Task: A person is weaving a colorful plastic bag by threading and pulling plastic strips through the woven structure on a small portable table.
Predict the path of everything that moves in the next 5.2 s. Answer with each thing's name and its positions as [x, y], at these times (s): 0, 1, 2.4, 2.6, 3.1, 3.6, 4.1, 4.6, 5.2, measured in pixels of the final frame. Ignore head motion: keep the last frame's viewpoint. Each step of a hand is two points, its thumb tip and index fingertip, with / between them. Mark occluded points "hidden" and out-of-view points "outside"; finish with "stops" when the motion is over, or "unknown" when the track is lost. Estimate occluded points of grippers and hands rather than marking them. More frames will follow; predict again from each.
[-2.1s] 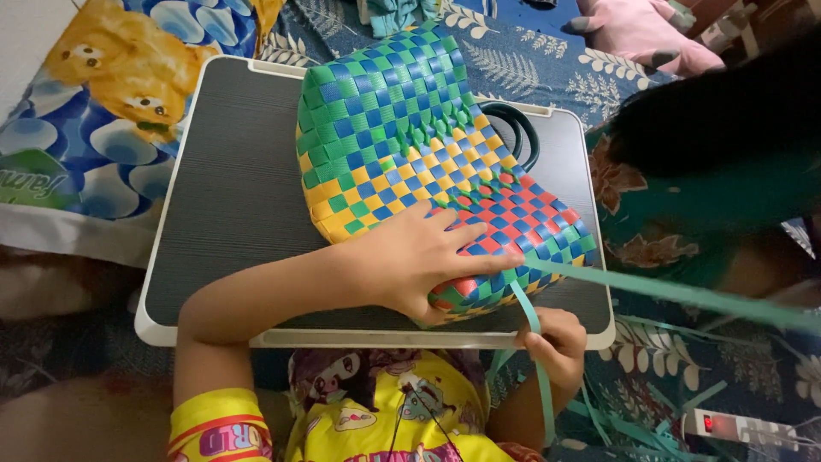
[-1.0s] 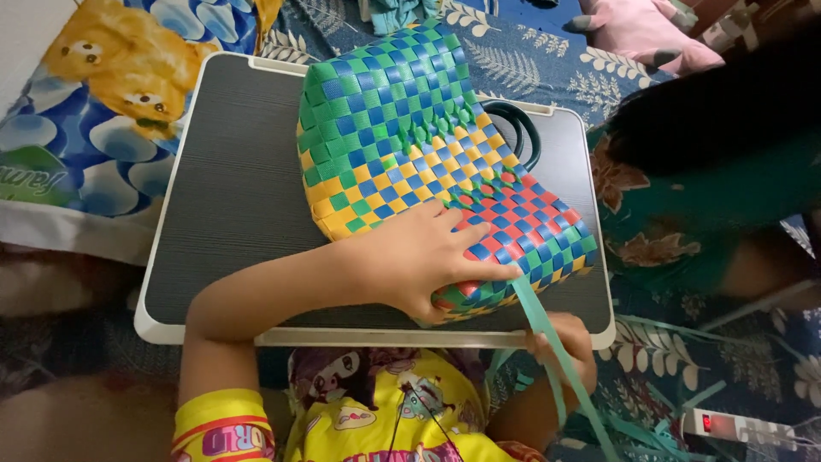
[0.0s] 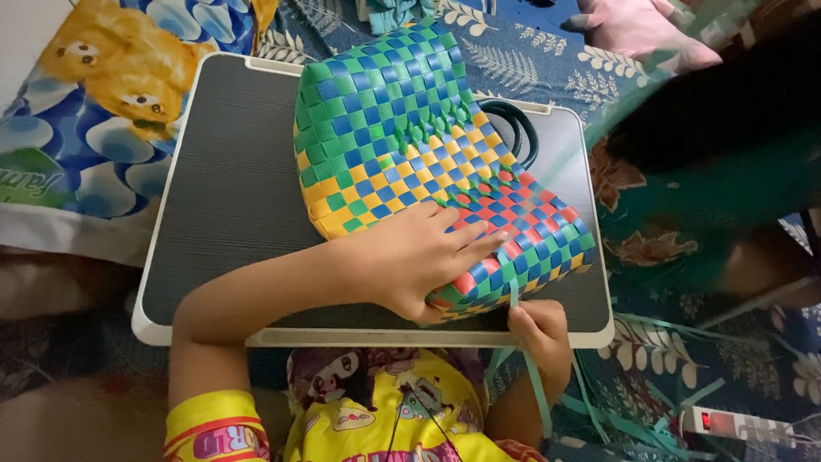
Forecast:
long light teal plastic strip: [516, 231] [500, 235] [498, 221] [487, 216] [482, 214] [495, 216] [489, 213] stops
left hand: [445, 318]/[506, 242] [451, 319]/[527, 238] [454, 316]/[513, 249] [449, 319]/[498, 241] [447, 319]/[495, 238] [450, 319]/[505, 237] [450, 320]/[494, 245] [449, 313]/[490, 238] [448, 314]/[489, 240]
right hand: [513, 311]/[521, 337] [506, 323]/[524, 352] [518, 354]/[495, 378] [508, 356]/[497, 378] [508, 329]/[510, 354] [519, 312]/[516, 342] [512, 336]/[525, 358] [507, 304]/[525, 337] [511, 306]/[520, 328]

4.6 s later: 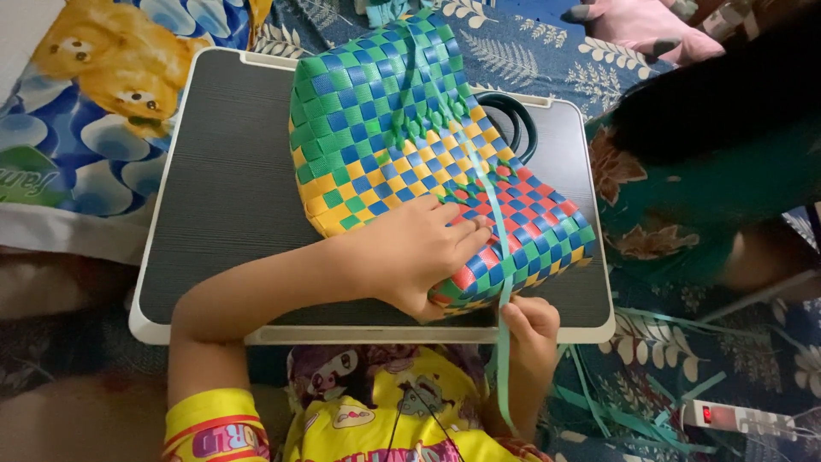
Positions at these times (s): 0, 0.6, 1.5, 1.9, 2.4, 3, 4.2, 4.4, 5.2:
long light teal plastic strip: [493, 205] [490, 202] [487, 197] [476, 198] [489, 195] [481, 195] [483, 242] [432, 201] [445, 201]
left hand: [447, 310]/[488, 233] [446, 310]/[487, 236] [445, 308]/[487, 237] [439, 309]/[484, 235] [448, 309]/[489, 237] [447, 310]/[489, 238] [443, 313]/[460, 246] [436, 286]/[471, 246] [443, 175]/[423, 189]
right hand: [505, 300]/[524, 333] [509, 302]/[519, 323] [547, 332]/[543, 356] [543, 322]/[547, 350] [524, 332]/[512, 352] [542, 332]/[537, 349] [525, 323]/[514, 340] [528, 322]/[517, 341] [541, 307]/[536, 286]

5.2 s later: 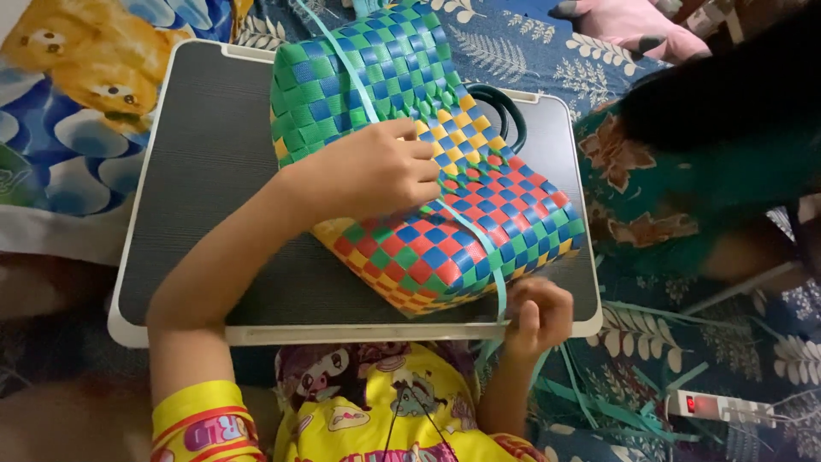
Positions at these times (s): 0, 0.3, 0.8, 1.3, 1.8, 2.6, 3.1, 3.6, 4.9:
long light teal plastic strip: [434, 198] [437, 184] [416, 135] [443, 145] [408, 136] [402, 127] [413, 124] [406, 132] [393, 100]
left hand: [431, 172]/[412, 186] [432, 154]/[414, 178] [354, 52]/[348, 71] [419, 152]/[458, 108] [426, 146]/[416, 165] [409, 132]/[403, 157] [454, 206]/[431, 176] [455, 247]/[434, 190] [450, 173]/[435, 165]
right hand: [529, 303]/[525, 283] [509, 291]/[528, 253] [518, 291]/[521, 256] [517, 292]/[514, 258] [510, 285]/[513, 252] [508, 287]/[511, 255] [506, 286]/[512, 254] [501, 285]/[512, 252] [500, 282]/[512, 253]

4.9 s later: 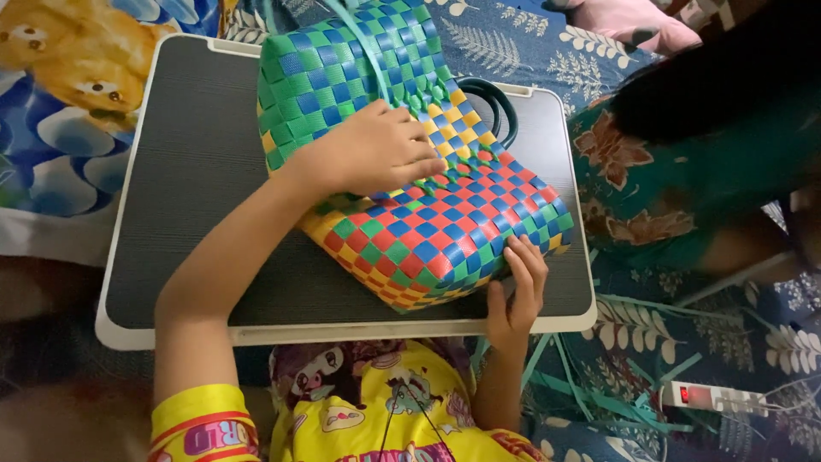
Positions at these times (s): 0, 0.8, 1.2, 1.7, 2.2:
long light teal plastic strip: [384, 95] [357, 88] [341, 92] [384, 128] [428, 114]
left hand: [442, 168]/[428, 161] [406, 159]/[436, 144] [400, 158]/[397, 157] [469, 220]/[460, 218] [488, 224]/[474, 214]

